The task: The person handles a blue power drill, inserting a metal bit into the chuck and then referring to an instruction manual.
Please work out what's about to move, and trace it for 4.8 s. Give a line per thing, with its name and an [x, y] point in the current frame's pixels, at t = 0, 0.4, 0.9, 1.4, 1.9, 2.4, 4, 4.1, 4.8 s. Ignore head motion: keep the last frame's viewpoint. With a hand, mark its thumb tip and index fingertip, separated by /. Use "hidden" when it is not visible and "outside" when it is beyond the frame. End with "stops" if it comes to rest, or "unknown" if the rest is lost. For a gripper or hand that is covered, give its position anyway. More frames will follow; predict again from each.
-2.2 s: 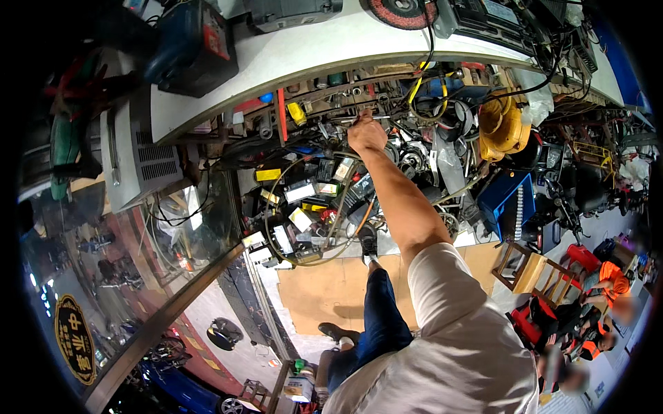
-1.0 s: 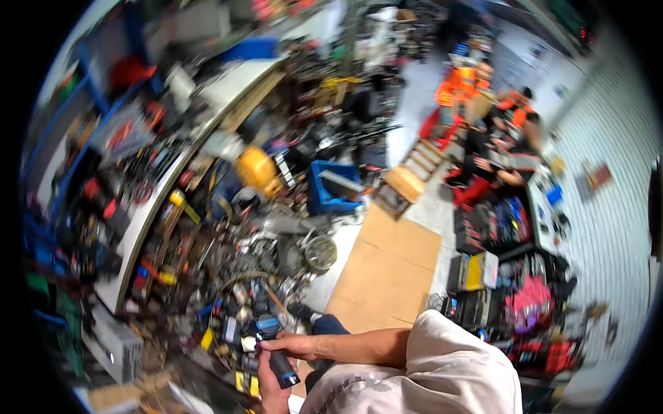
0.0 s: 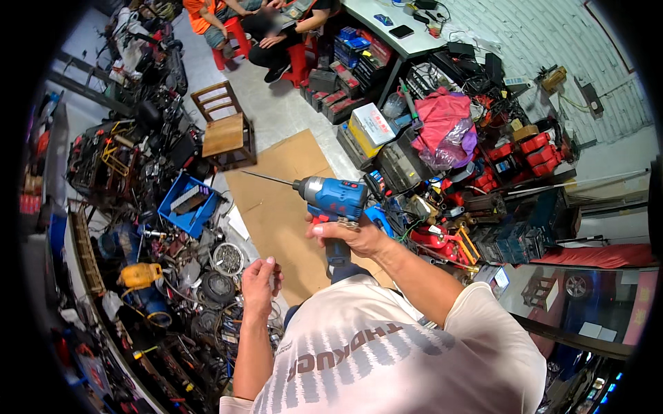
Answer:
blue cordless drill: [335, 205] [312, 168] [312, 110] [338, 78] [514, 19] [391, 11] [524, 31] [515, 28] [414, 25]
small crumpled clear plastic wrapper: [275, 279] [272, 212] [276, 119] [288, 81] [228, 120] hidden hidden hidden hidden
left hand: [271, 257]/[278, 268] [297, 177]/[301, 178] [288, 118]/[293, 115] [299, 70]/[302, 76] [242, 122]/[243, 124] outside/[368, 2] [395, 17]/[398, 22] [397, 16]/[400, 21] [405, 18]/[409, 20]
right hand: [317, 230]/[311, 217] [305, 186]/[310, 177] [293, 123]/[300, 117] [323, 81]/[326, 78] [498, 10]/[499, 10] [382, 12]/[397, 3] [498, 17]/[501, 17] [492, 15]/[497, 15] [400, 27]/[419, 22]

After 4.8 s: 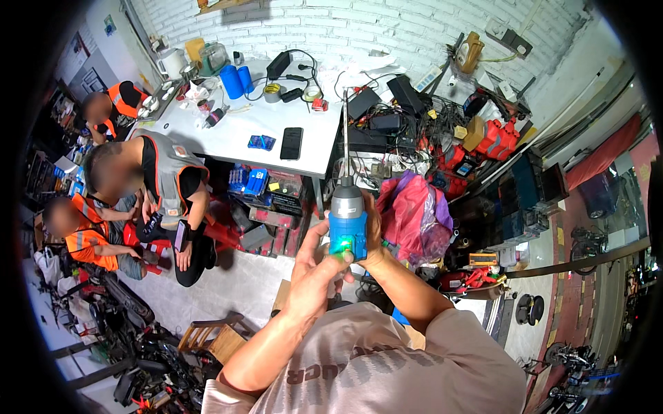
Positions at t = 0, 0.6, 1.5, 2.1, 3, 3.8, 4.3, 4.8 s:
blue cordless drill: [348, 225] [352, 222] [355, 234] [355, 237] [354, 234] [353, 236] [355, 237] [356, 240]
left hand: [345, 258]/[338, 226] [350, 247]/[343, 224] [358, 259]/[346, 234] [357, 265]/[349, 242] [356, 260]/[346, 238] [355, 262]/[346, 239] [357, 264]/[348, 242] [361, 266]/[350, 246]
right hand: [325, 225]/[342, 198] [334, 229]/[350, 199] [337, 226]/[346, 211] [333, 240]/[348, 216] [333, 241]/[346, 214] [333, 243]/[349, 206] [333, 246]/[350, 210] [335, 249]/[348, 221]

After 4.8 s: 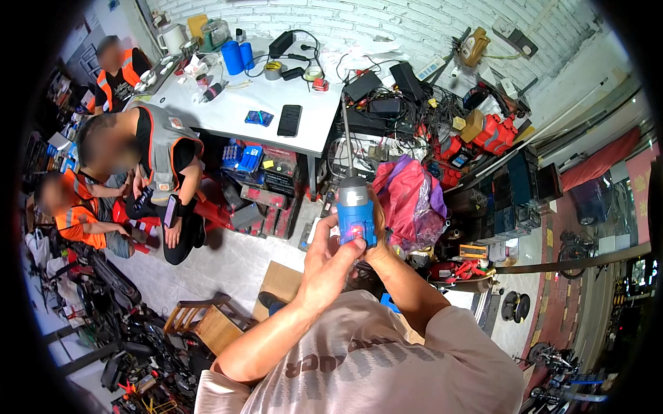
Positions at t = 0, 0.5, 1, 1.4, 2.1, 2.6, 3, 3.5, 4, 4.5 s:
right hand: [332, 224]/[347, 196] [328, 231]/[343, 197] [326, 228]/[340, 190] [329, 220]/[345, 181] [327, 219]/[344, 189] [329, 223]/[345, 191] [331, 219]/[347, 185] [328, 225]/[346, 190] stops

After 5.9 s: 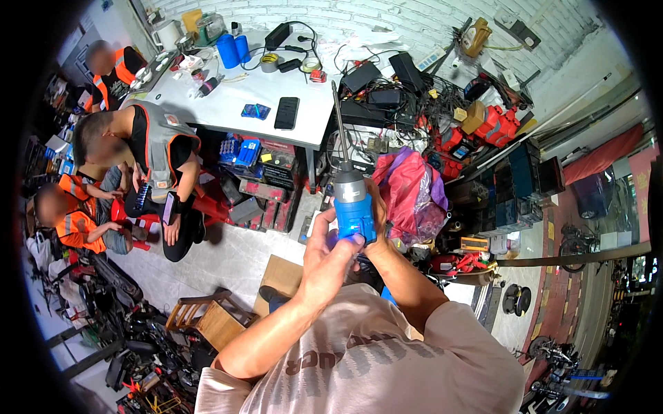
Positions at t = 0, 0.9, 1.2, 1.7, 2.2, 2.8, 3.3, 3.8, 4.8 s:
blue cordless drill: [353, 210] [356, 211] [356, 210] [356, 208] [357, 207] [358, 209] [358, 209] [335, 214] [147, 279]
left hand: [357, 236]/[345, 212] [360, 238]/[350, 217] [360, 237]/[350, 216] [360, 234]/[350, 213] [361, 232]/[347, 210] [363, 233]/[349, 212] [363, 232]/[349, 212] [304, 247]/[307, 229] [122, 287]/[132, 281]
right hand: [333, 208]/[346, 185] [331, 219]/[346, 193] [332, 215]/[345, 192] [330, 218]/[342, 194] [333, 213]/[345, 190] [336, 212]/[347, 191] [334, 215]/[346, 192] [310, 221]/[316, 202] [159, 294]/[143, 274]

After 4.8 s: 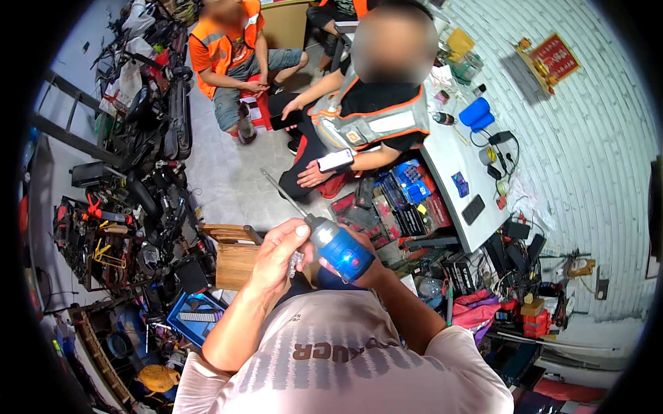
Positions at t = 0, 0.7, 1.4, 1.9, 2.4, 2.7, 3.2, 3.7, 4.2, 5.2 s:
blue cordless drill: [340, 249] [274, 148] [224, 112] [178, 87] [180, 59] [180, 39] [178, 16] [170, 8] [184, 0] outside
small crumpled clear plastic wrapper: [295, 262] [233, 176] [198, 115] [170, 83] [153, 63] [154, 41] [158, 28] [161, 18] [164, 10] [188, 7]
left hand: [304, 228]/[316, 230] [262, 117]/[261, 126] [200, 90]/[210, 99] [152, 74]/[156, 79] [160, 54]/[164, 55] [162, 35]/[164, 35] [163, 8]/[166, 10] [158, 2]/[161, 4] [170, 4]/[174, 5] outside
right hand: [323, 264]/[325, 230] [265, 170]/[264, 152] [221, 133]/[219, 119] [176, 107]/[176, 97] [176, 73]/[178, 67] [175, 54]/[176, 47] [169, 29]/[173, 25] [161, 22]/[164, 20] [182, 1]/[177, 4] outside

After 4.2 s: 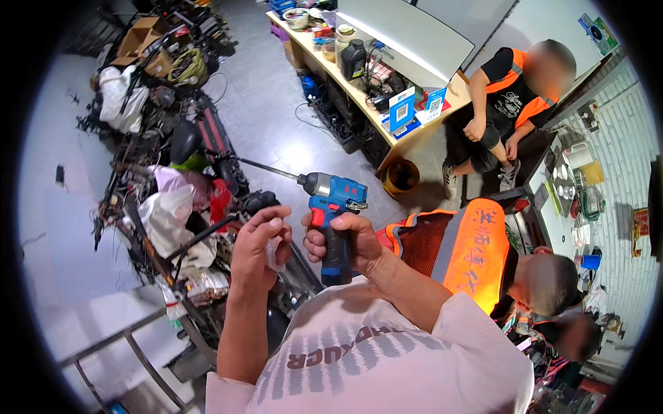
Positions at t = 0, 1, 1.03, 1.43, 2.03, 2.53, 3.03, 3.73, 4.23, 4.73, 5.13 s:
blue cordless drill: [335, 212] [341, 30] [349, 29] [409, 49] [369, 56] [382, 185] [335, 283] [246, 307] [325, 271] [403, 217] [370, 181]
small crumpled clear plastic wrapper: [273, 254] [255, 120] [255, 118] [254, 96] [252, 110] [318, 143] [387, 183] hidden hidden hidden hidden
left hand: [277, 221]/[285, 210] [282, 51]/[288, 62] [281, 51]/[286, 61] [255, 84]/[258, 86] [253, 103]/[257, 101] [280, 125]/[281, 126] [388, 180]/[384, 185] [395, 189]/[389, 180] [394, 211]/[389, 212] [363, 187]/[365, 192] [349, 164]/[352, 167]
right hand: [337, 223]/[306, 221] [361, 30]/[322, 24] [369, 31]/[330, 22] [432, 60]/[400, 37] [383, 59]/[351, 53] [363, 180]/[368, 179] [325, 284]/[327, 293] [237, 298]/[237, 298] [315, 271]/[320, 280] [393, 203]/[395, 203] [346, 178]/[351, 176]

